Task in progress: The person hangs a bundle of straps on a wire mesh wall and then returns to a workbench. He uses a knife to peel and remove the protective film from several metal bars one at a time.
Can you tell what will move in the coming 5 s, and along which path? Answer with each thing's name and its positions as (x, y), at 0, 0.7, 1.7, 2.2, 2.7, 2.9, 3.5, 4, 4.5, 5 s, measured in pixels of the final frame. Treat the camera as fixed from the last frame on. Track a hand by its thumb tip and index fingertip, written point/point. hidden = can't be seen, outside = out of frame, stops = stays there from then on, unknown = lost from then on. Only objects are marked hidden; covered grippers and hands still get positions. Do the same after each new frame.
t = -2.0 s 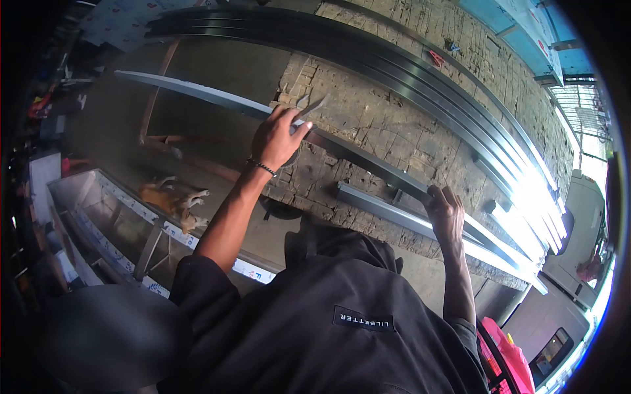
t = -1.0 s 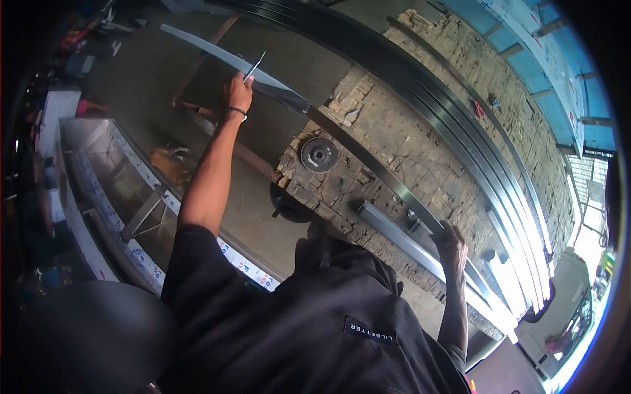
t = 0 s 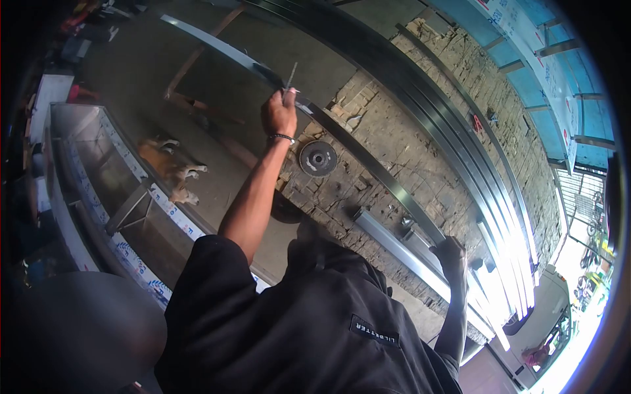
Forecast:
steel knife: (289, 84) (176, 38) (251, 70) (314, 120) (320, 132) (321, 134) (262, 81) (254, 72) (269, 91) (283, 92)
strip of protective film: (276, 82) (225, 62) (274, 84) (282, 88) (285, 90) (286, 90) (286, 87) (270, 91) (290, 93) (293, 96)
left hand: (292, 88)/(289, 95) (186, 34)/(178, 41) (263, 78)/(255, 84) (305, 118)/(315, 108) (311, 127)/(322, 124) (315, 126)/(319, 124) (277, 89)/(275, 86) (252, 76)/(251, 83) (295, 92)/(278, 86) (299, 101)/(282, 107)
right hand: (431, 252)/(441, 241) (435, 255)/(445, 252) (442, 257)/(454, 260) (442, 258)/(453, 261) (440, 261)/(452, 262) (440, 261)/(452, 262) (440, 261)/(451, 260) (442, 253)/(450, 253) (440, 252)/(450, 248) (441, 253)/(451, 246)

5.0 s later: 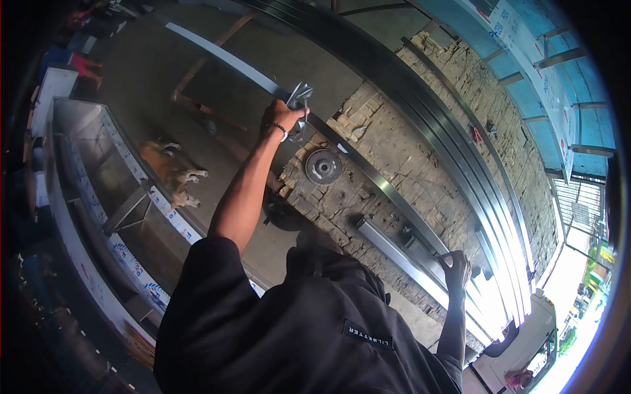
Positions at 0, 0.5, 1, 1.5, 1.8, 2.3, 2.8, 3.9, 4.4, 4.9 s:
long steel bar: (343, 147) (344, 148) (343, 148) (346, 149) (345, 149) (343, 148) (344, 127) (334, 149) (333, 148) (338, 146)
steel knife: (291, 100) (290, 101) (275, 106) (293, 108) (276, 97) (218, 49) (168, 32) (104, 46) (100, 46) (160, 17)
strip of protective film: (301, 104) (303, 106) (295, 106) (306, 105) (294, 92) (241, 66) (192, 31) (132, 34) (126, 45) (157, 32)
left hand: (306, 110)/(289, 116) (308, 110)/(294, 117) (293, 105)/(289, 113) (314, 116)/(302, 104) (287, 99)/(283, 99) (229, 51)/(224, 58) (172, 18)/(177, 24) (108, 33)/(108, 34) (114, 25)/(108, 40) (163, 20)/(156, 24)
right hand: (441, 260)/(450, 254) (376, 192)/(394, 176) (372, 187)/(384, 176) (373, 186)/(383, 178) (373, 186)/(383, 177) (372, 187)/(382, 177) (394, 191)/(409, 191) (395, 220)/(408, 214) (397, 223)/(409, 218) (400, 224)/(413, 218)

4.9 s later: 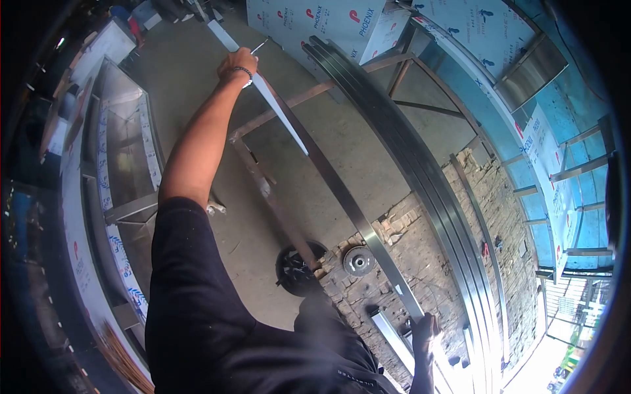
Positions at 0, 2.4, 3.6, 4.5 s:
long steel bar: (377, 246) (360, 360) (329, 253) (355, 245)
steel knife: (253, 51) (205, 226) (115, 79) (270, 260)
strip of protective film: (246, 67) (216, 210) (119, 81) (278, 259)
left hand: (256, 57)/(246, 56) (140, 115)/(145, 106) (124, 77)/(121, 82) (271, 243)/(275, 250)
right hand: (409, 320)/(422, 318) (366, 368)/(381, 367) (355, 298)/(364, 300) (357, 267)/(368, 258)

